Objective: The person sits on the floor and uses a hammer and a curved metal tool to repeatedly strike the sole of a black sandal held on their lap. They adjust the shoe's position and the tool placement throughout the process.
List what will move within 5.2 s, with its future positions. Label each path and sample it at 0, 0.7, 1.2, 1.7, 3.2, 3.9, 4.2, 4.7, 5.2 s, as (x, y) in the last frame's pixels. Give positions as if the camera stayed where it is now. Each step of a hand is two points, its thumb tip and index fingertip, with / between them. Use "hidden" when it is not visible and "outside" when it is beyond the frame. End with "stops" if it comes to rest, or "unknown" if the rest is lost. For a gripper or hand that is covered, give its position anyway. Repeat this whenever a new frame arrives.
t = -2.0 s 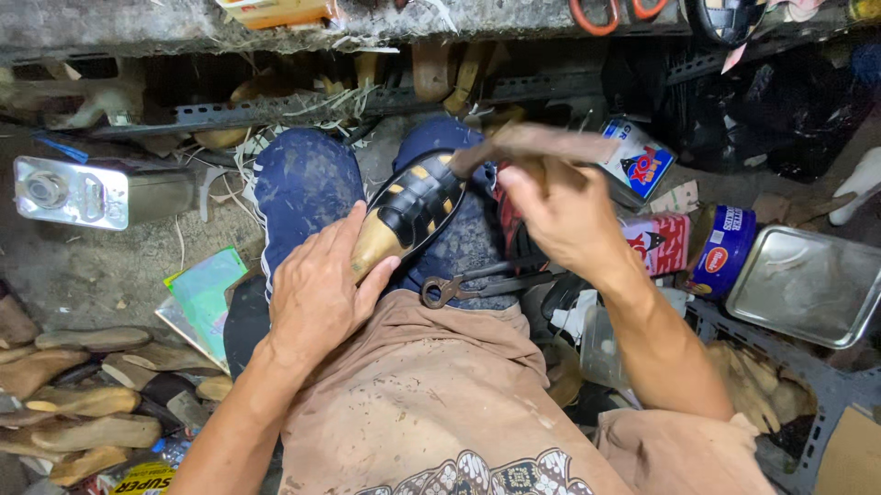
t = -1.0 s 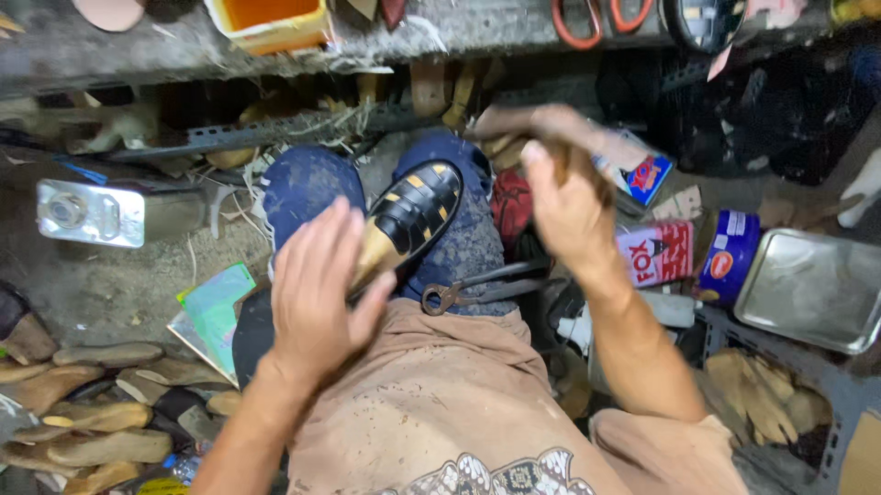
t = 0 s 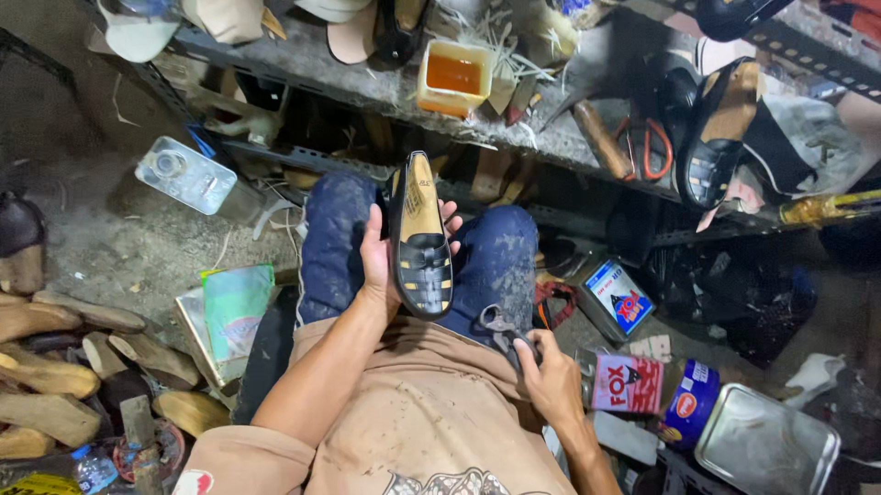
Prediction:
black sandal on wooden last: (420, 234) (423, 244) (426, 245) (434, 265) (474, 278) (450, 303) (461, 295) (470, 280) (461, 277)
metal pincers: (509, 337) (518, 328) (521, 327) (563, 325) (534, 310) (529, 308) (537, 302) (517, 300) (520, 311)
left hand: (375, 206)/(442, 200) (375, 215)/(442, 218) (381, 216)/(445, 221) (404, 228)/(461, 228) (480, 304)/(461, 208) (460, 331)/(375, 262) (481, 328)/(463, 252) (468, 281)/(475, 233) (468, 277)/(470, 224)
right hand: (521, 343)/(528, 340) (516, 315)/(498, 318) (516, 315)/(497, 320) (583, 312)/(536, 305) (510, 317)/(505, 311) (506, 313)/(502, 305) (518, 318)/(512, 317) (542, 332)/(535, 294) (537, 328)/(541, 327)

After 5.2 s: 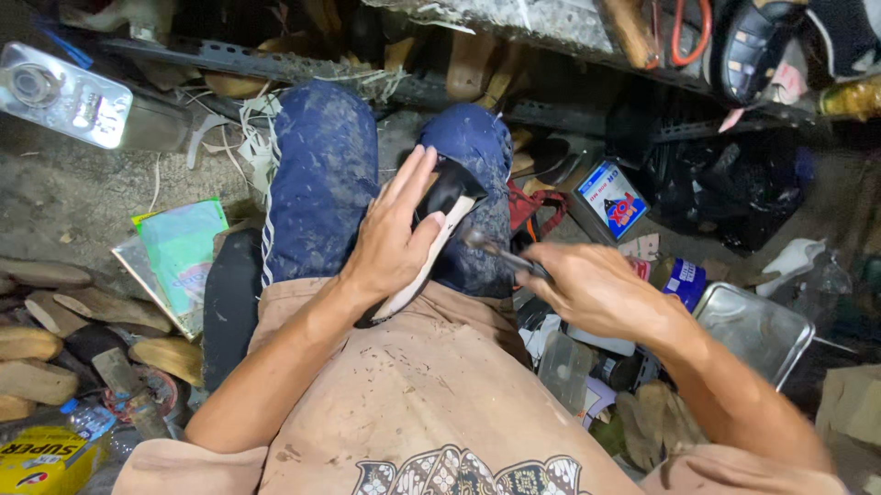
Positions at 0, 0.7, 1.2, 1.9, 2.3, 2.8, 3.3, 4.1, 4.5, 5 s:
black sandal on wooden last: (434, 220) (442, 210) (454, 215) (434, 226) (437, 226) (426, 231) (431, 206) (439, 211) (438, 213) (435, 219)
metal pincers: (507, 257) (506, 222) (524, 247) (496, 246) (497, 241) (494, 251) (483, 258) (480, 247) (485, 242) (490, 300)
left hand: (442, 218)/(440, 150) (457, 216)/(454, 142) (476, 132)/(487, 147) (451, 131)/(459, 157) (443, 136)/(452, 159) (437, 143)/(448, 164) (438, 194)/(440, 146) (439, 197)/(451, 151) (444, 200)/(451, 158) (450, 198)/(449, 155)
right hand: (526, 276)/(531, 271) (519, 236)/(511, 270) (534, 270)/(496, 267) (503, 271)/(497, 258) (511, 273)/(497, 264) (514, 280)/(506, 255) (508, 275)/(492, 251) (521, 271)/(507, 248) (507, 259)/(504, 255) (535, 137)/(540, 135)

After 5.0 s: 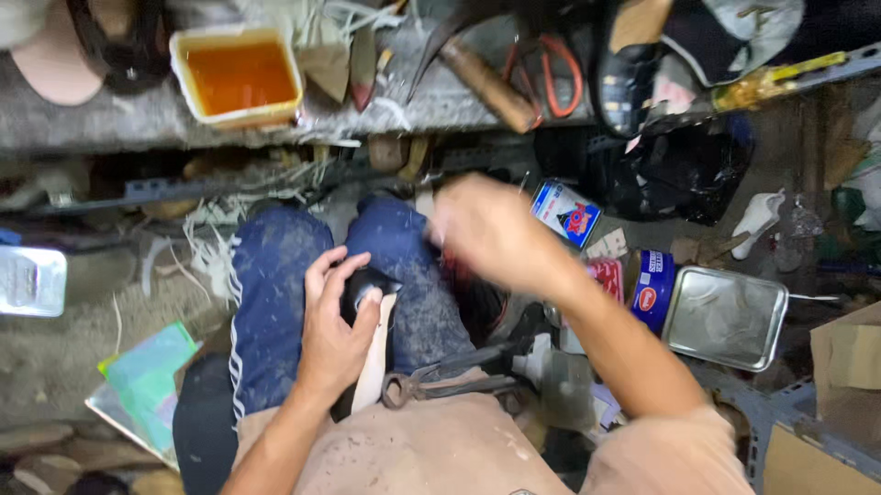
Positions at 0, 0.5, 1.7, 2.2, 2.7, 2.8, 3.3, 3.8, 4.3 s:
black sandal on wooden last: (366, 323) (379, 316) (370, 340) (373, 316) (370, 337) (367, 316) (351, 396) (370, 277) (370, 276)
wooden-handled cobbler's hammer: (479, 77) (483, 163) (418, 318) (500, 353) (434, 305) (474, 214) (446, 96) (474, 149) (474, 149)
metal pincers: (440, 381) (440, 381) (440, 381) (440, 381) (440, 381) (440, 381) (440, 381) (469, 384) (434, 312)
left hand: (376, 298)/(366, 258) (395, 296)/(326, 241) (377, 288)/(303, 228) (389, 301)/(315, 225) (389, 301)/(312, 233) (392, 329)/(299, 257) (378, 410)/(289, 366) (387, 308)/(354, 228) (377, 303)/(361, 237)
right hand: (433, 233)/(442, 225) (477, 190)/(480, 196) (402, 305)/(408, 294) (455, 324)/(453, 323) (402, 267)/(396, 247) (452, 191)/(459, 171) (458, 161)/(460, 131) (472, 386)/(454, 374) (453, 336)/(442, 311)

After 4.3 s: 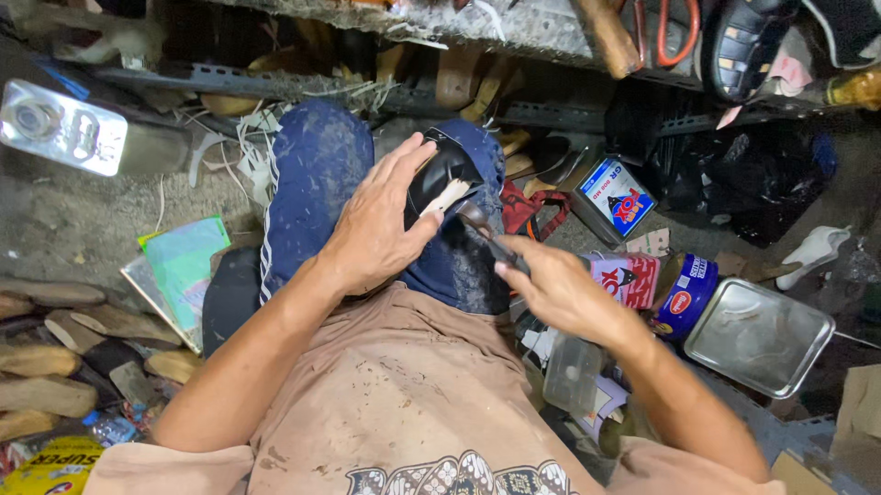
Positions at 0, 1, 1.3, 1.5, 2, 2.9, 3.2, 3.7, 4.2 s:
black sandal on wooden last: (435, 190) (448, 194) (438, 194) (434, 184) (447, 186) (454, 191) (454, 190) (457, 200) (460, 190)
metal pincers: (493, 238) (497, 220) (487, 237) (484, 228) (503, 217) (500, 227) (507, 226) (513, 241) (504, 224)
left hand: (436, 218)/(435, 147) (439, 209)/(448, 160) (441, 206)/(449, 159) (439, 198)/(443, 148) (445, 202)/(454, 152) (456, 206)/(464, 157) (460, 208)/(470, 158) (465, 214)/(473, 165) (461, 203)/(471, 158)
right hand: (502, 271)/(494, 247) (554, 236)/(539, 211) (540, 260)/(524, 237) (525, 261)/(520, 235) (528, 233)/(523, 237) (531, 250)/(521, 240) (545, 250)/(534, 247) (553, 260)/(534, 227) (522, 244)/(515, 243)

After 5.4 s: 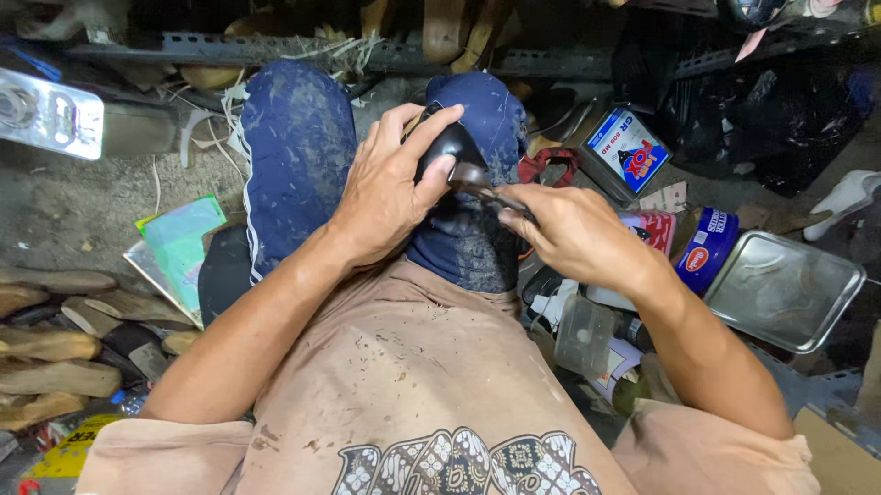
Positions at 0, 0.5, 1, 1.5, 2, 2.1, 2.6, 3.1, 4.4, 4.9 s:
black sandal on wooden last: (443, 148) (450, 171) (430, 155) (414, 153) (417, 148) (417, 152) (401, 169) (401, 164) (358, 188) (353, 184)
wooden-handled cobbler's hammer: outside outside outside (547, 166) (573, 95) (531, 110) (533, 142) (523, 169) (514, 200) (528, 186)
metal pincers: (489, 194) (485, 220) (472, 280) stops
left hand: (447, 163)/(456, 113) (464, 173)/(463, 114) (463, 167)/(406, 80) (459, 162)/(374, 79) (453, 165)/(373, 71) (454, 163)/(375, 69) (427, 139)/(346, 67) (424, 142)/(342, 69) (418, 202)/(368, 136) (427, 202)/(373, 142)
right hand: (507, 217)/(503, 212) (484, 247)/(491, 270) outside (506, 181)/(502, 144) (514, 135)/(519, 129) (500, 142)/(508, 122) (484, 171)/(491, 165) (433, 172)/(456, 173) (463, 197)/(481, 185) (486, 227)/(498, 203)

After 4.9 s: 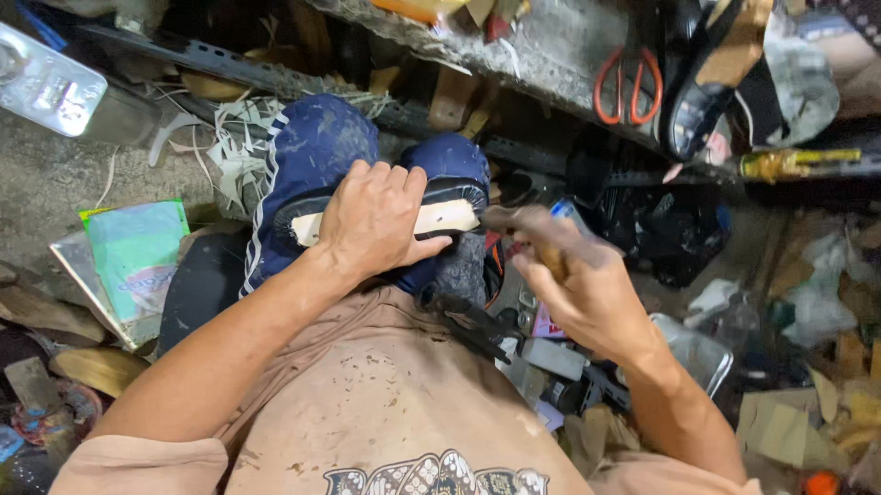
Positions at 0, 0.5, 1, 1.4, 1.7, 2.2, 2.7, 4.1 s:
black sandal on wooden last: (385, 213) (386, 216) (382, 220) (384, 219) (384, 224) (387, 221) (413, 202) (420, 211)
wooden-handled cobbler's hammer: (548, 241) (575, 269) (572, 263) (481, 236) (522, 222) (524, 254) (560, 264) (557, 244)
left hand: (446, 241)/(414, 181) (445, 249)/(415, 188) (440, 247)/(397, 186) (442, 243)/(398, 183) (444, 245)/(398, 186) (444, 240)/(400, 180) (432, 235)/(412, 174) (440, 233)/(425, 193)
right hand: (521, 266)/(534, 248) (475, 239)/(472, 214) (498, 230)/(490, 233) (467, 236)/(464, 227) (504, 221)/(514, 228) (504, 227)/(507, 220) (537, 265)/(525, 285) (539, 242)/(544, 263)

